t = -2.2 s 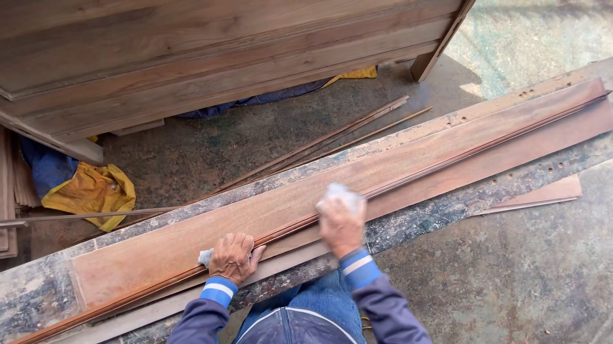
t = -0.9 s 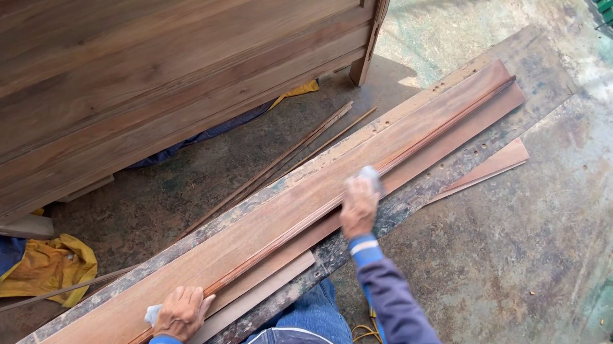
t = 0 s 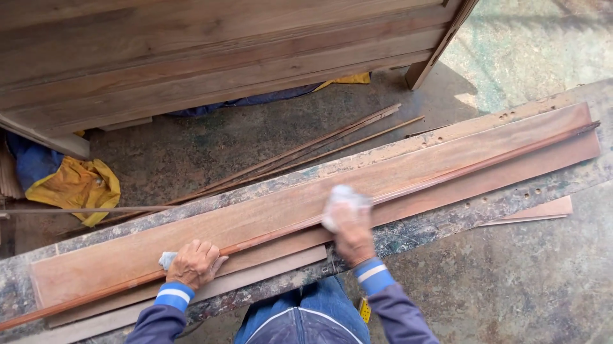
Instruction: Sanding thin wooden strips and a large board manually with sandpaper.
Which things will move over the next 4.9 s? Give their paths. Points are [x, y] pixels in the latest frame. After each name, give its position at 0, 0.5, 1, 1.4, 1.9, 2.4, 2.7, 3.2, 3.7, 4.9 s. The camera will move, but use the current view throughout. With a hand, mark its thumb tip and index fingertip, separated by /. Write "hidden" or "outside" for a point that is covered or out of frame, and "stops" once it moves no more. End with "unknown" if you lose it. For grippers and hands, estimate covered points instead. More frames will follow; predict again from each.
thin wooden molding strip: [283, 232] [289, 229] [331, 211] [333, 208] stops
flat folded sandpaper: [346, 207] [324, 219] [443, 176] [395, 190] [402, 183] [424, 173] [454, 163] [433, 168] [424, 174] [472, 163]
rolled gray sandpaper piece: [169, 259] [167, 264] [238, 230] [243, 230] [241, 230] [240, 231] [238, 234] stops
left hand: [225, 257]/[213, 254] [224, 257]/[211, 256] [290, 236]/[281, 223] [290, 225]/[283, 223] [288, 225]/[282, 220] stops
right hand: [337, 223]/[330, 209] [317, 235]/[311, 219] [432, 187]/[433, 174] [383, 201]/[382, 185] [392, 195]/[388, 179] [409, 182]/[404, 169] [428, 173]/[425, 162] [411, 182]/[405, 171] [405, 190]/[403, 175] [439, 169]/[442, 154]

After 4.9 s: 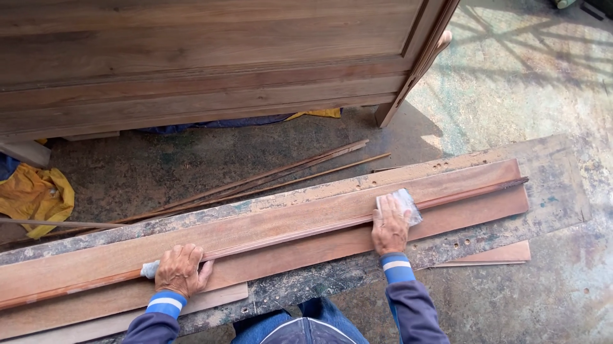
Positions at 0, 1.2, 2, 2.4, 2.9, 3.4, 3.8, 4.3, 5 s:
thin wooden molding strip: [263, 242] [249, 244] [251, 250] [256, 249] [260, 244] [260, 242] [251, 251] [258, 244] [273, 241]
flat folded sandpaper: [398, 208] [391, 211] [357, 226] [370, 218] [354, 218] [315, 222] [275, 240] [336, 237] [370, 235]
right hand: [368, 212]/[373, 197] [365, 213]/[370, 198] [329, 236]/[334, 218] [342, 225]/[345, 207] [332, 221]/[336, 205] [298, 234]/[299, 217] [266, 248]/[271, 227] [319, 238]/[333, 223] [340, 236]/[350, 222]

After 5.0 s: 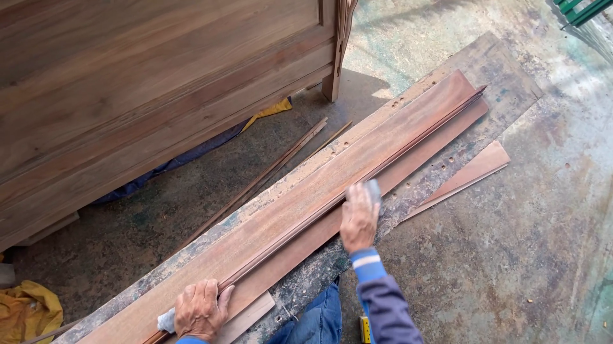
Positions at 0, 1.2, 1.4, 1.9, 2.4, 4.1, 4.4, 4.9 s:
thin wooden molding strip: [278, 243] [265, 254] [264, 250] [267, 253] [270, 249] [292, 240] [266, 254] [200, 311]
flat folded sandpaper: [366, 193] [317, 209] [308, 214] [320, 220] [340, 217] [372, 180] [348, 203] [357, 213]
rolled gray sandpaper piece: [167, 321] [164, 323] [164, 320] [165, 323] [166, 320] hidden [165, 324] outside
left hand: [231, 289]/[215, 284] [230, 290]/[214, 285] [229, 288]/[213, 285] [229, 290]/[214, 286] [231, 289]/[214, 284] [227, 295]/[210, 290] [231, 291]/[214, 287] outside
right hand: [339, 207]/[342, 189] [302, 222]/[305, 202] [302, 229]/[297, 210] [303, 233]/[310, 210] [326, 226]/[336, 207] [349, 191]/[348, 174] [328, 215]/[322, 199] [330, 209]/[338, 192]

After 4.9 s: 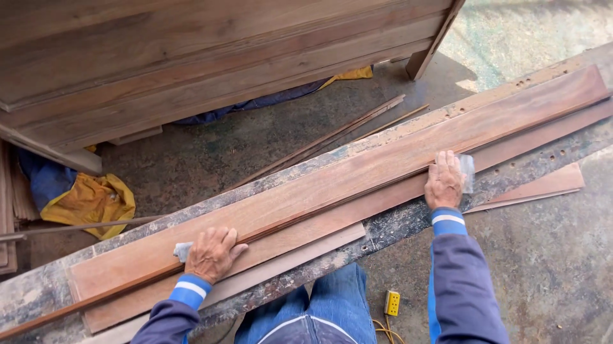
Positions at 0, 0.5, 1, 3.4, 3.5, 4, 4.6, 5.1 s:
thin wooden molding strip: [302, 216] [313, 207] [307, 210] hidden [407, 173] [416, 168] [425, 167] [427, 168]
flat folded sandpaper: [457, 173] [368, 186] [355, 204] [486, 131] [487, 130] [544, 114] [506, 129] [521, 134]
rolled gray sandpaper piece: [183, 251] [179, 244] [176, 247] hidden hidden hidden [363, 184] [364, 184]
right hand: [432, 163]/[440, 151] [342, 195]/[346, 176] [328, 219]/[329, 202] [474, 147]/[477, 132] [471, 146]/[475, 130] [523, 124]/[525, 115] [491, 144]/[488, 135] [505, 149]/[502, 139]

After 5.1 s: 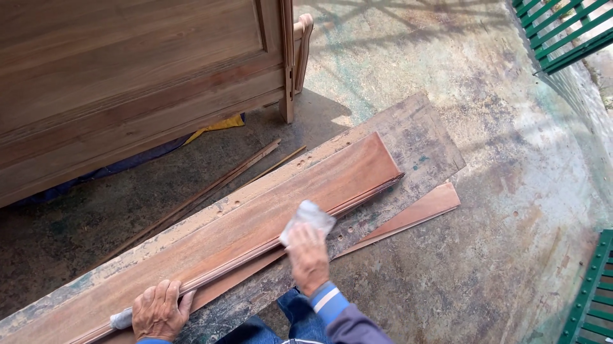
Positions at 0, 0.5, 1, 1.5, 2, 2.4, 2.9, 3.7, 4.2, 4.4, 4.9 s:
thin wooden molding strip: [230, 265] [233, 263] [237, 260] [242, 258] [237, 263] [233, 267] [236, 270] [220, 279] stops
flat folded sandpaper: [307, 224] [326, 210] [332, 203] [343, 198] [366, 189] [369, 189] [373, 190] [271, 242] [276, 240] [328, 208] [307, 215]
right hand: [290, 245]/[289, 232] [308, 227]/[308, 216] [313, 218]/[313, 206] [325, 211]/[324, 201] [347, 195]/[351, 186] [350, 199]/[352, 195] [352, 200]/[352, 195] [258, 273]/[255, 255] [274, 259]/[272, 241] [314, 228]/[312, 214] [295, 239]/[293, 223]

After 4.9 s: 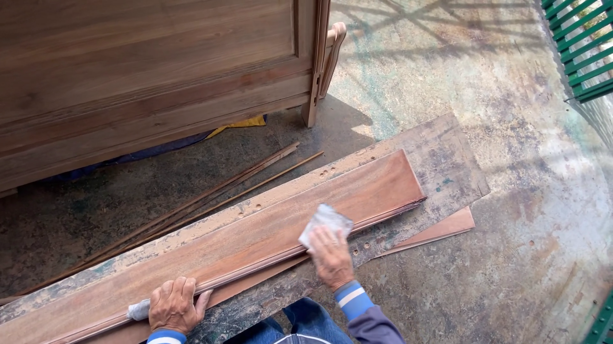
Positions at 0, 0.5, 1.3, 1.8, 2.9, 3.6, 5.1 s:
thin wooden molding strip: [232, 274] [231, 275] [233, 276] [233, 275] [251, 269] [274, 258] [238, 261]
flat folded sandpaper: [326, 226] [318, 231] [334, 228] [319, 230] [392, 209] [365, 223] [392, 206]
rolled gray sandpaper piece: [139, 310] [138, 309] [139, 309] [138, 311] [138, 311] hidden [144, 296]
left hand: [210, 293]/[193, 279] [209, 294]/[194, 277] [210, 294]/[194, 279] [208, 295]/[192, 280] [207, 295]/[191, 279] [204, 296]/[189, 282] [213, 279]/[196, 271]
right hand: [311, 249]/[311, 233] [305, 255]/[304, 238] [315, 246]/[319, 231] [300, 253]/[303, 236] [370, 217]/[370, 209] [348, 237]/[346, 230] [374, 207]/[377, 199]

